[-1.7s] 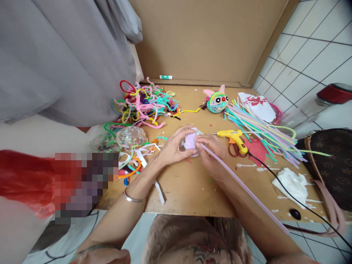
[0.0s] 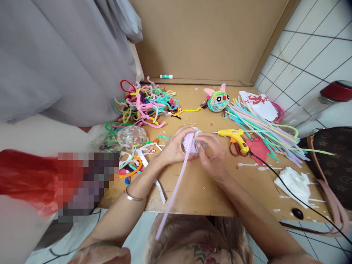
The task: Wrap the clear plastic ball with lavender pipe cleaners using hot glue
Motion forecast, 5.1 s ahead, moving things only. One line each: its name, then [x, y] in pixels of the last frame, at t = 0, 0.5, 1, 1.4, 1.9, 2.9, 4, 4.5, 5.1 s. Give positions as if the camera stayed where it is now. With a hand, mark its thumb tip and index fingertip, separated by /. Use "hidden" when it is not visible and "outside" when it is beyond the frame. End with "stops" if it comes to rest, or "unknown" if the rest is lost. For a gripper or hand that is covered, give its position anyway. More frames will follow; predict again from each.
lavender pipe cleaner strand: [176, 188] [177, 199] [183, 195] [173, 196] [177, 195] [171, 200] [170, 199] [171, 199] [172, 201]
yellow hot glue gun: [234, 136] [234, 136] [234, 136] [232, 134] [242, 126] [225, 132] stops
left hand: [195, 155]/[196, 132] [198, 159]/[200, 135] [198, 157]/[197, 134] [197, 157]/[195, 132] [197, 157]/[195, 132] [198, 162]/[199, 135] stops
right hand: [201, 144]/[195, 142] [204, 139]/[198, 136] [211, 133]/[213, 139] [230, 136]/[243, 137] [237, 132]/[246, 129] [224, 139]/[230, 139] [223, 139]/[227, 138] [224, 139]/[229, 141] [224, 139]/[229, 141]

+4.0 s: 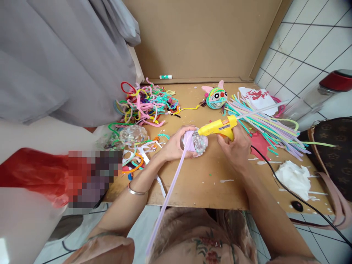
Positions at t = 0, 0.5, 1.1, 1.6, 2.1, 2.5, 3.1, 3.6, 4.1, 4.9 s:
lavender pipe cleaner strand: [169, 192] [171, 192] [172, 194] [170, 194] [170, 194] [170, 194] [171, 194] [172, 195] [178, 182] [252, 155]
yellow hot glue gun: [220, 128] [220, 127] [220, 127] [221, 127] [221, 127] [221, 127] [222, 127] [245, 119] [241, 128] [242, 130]
right hand: [220, 134]/[225, 133] [221, 135]/[226, 136] [221, 134]/[226, 136] [222, 134]/[226, 137] [222, 134]/[226, 136] [223, 135]/[226, 133] [223, 135]/[226, 134] [235, 124]/[244, 131] [239, 131]/[248, 132] [211, 133]/[204, 129]

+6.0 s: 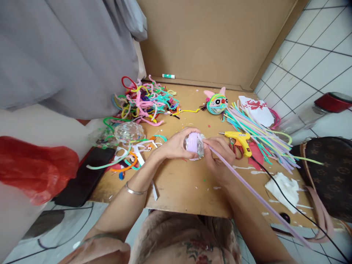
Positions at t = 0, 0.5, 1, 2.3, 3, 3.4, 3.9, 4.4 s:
lavender pipe cleaner strand: [250, 188] [245, 190] [243, 188] [236, 197] [226, 201] [225, 203] [221, 199] [212, 195]
left hand: [196, 157]/[200, 133] [196, 157]/[200, 133] [195, 155]/[199, 133] [197, 157]/[199, 133] [197, 140]/[199, 134] stops
right hand: [206, 146]/[201, 142] [206, 145]/[200, 142] [205, 145]/[200, 144] [202, 149]/[197, 146] [201, 149]/[196, 148] [200, 149]/[196, 149] [200, 150]/[195, 147] [198, 151]/[195, 147]

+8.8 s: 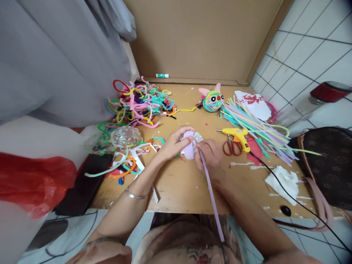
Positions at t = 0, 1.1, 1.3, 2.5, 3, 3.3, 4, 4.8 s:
lavender pipe cleaner strand: [211, 193] [211, 192] [212, 193] [214, 191] [216, 190] [219, 190] [219, 189] [217, 191]
left hand: [192, 137]/[194, 132] [190, 134]/[195, 132] [190, 134]/[195, 131] [189, 132]/[194, 130] [189, 133]/[194, 134] [191, 141]/[194, 133] [193, 142]/[197, 136] [196, 155]/[196, 138]

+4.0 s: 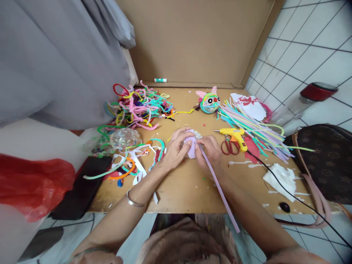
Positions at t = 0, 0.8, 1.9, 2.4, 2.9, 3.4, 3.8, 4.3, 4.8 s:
lavender pipe cleaner strand: [218, 187] [216, 188] [195, 187] [197, 194] [197, 191] [196, 191] [198, 189] [200, 192] [227, 172]
left hand: [191, 142]/[195, 137] [195, 155]/[194, 138] [194, 160]/[195, 142] [194, 159]/[195, 142] [194, 158]/[196, 140] [194, 159]/[196, 141] [194, 158]/[196, 140] [192, 153]/[192, 135] [193, 152]/[190, 133]
right hand: [198, 146]/[194, 145] [194, 151]/[194, 146] [200, 140]/[195, 136] [199, 140]/[193, 134] [197, 141]/[190, 134] [200, 138]/[193, 132] [197, 141]/[190, 133] [200, 142]/[199, 132] [200, 145]/[193, 140]

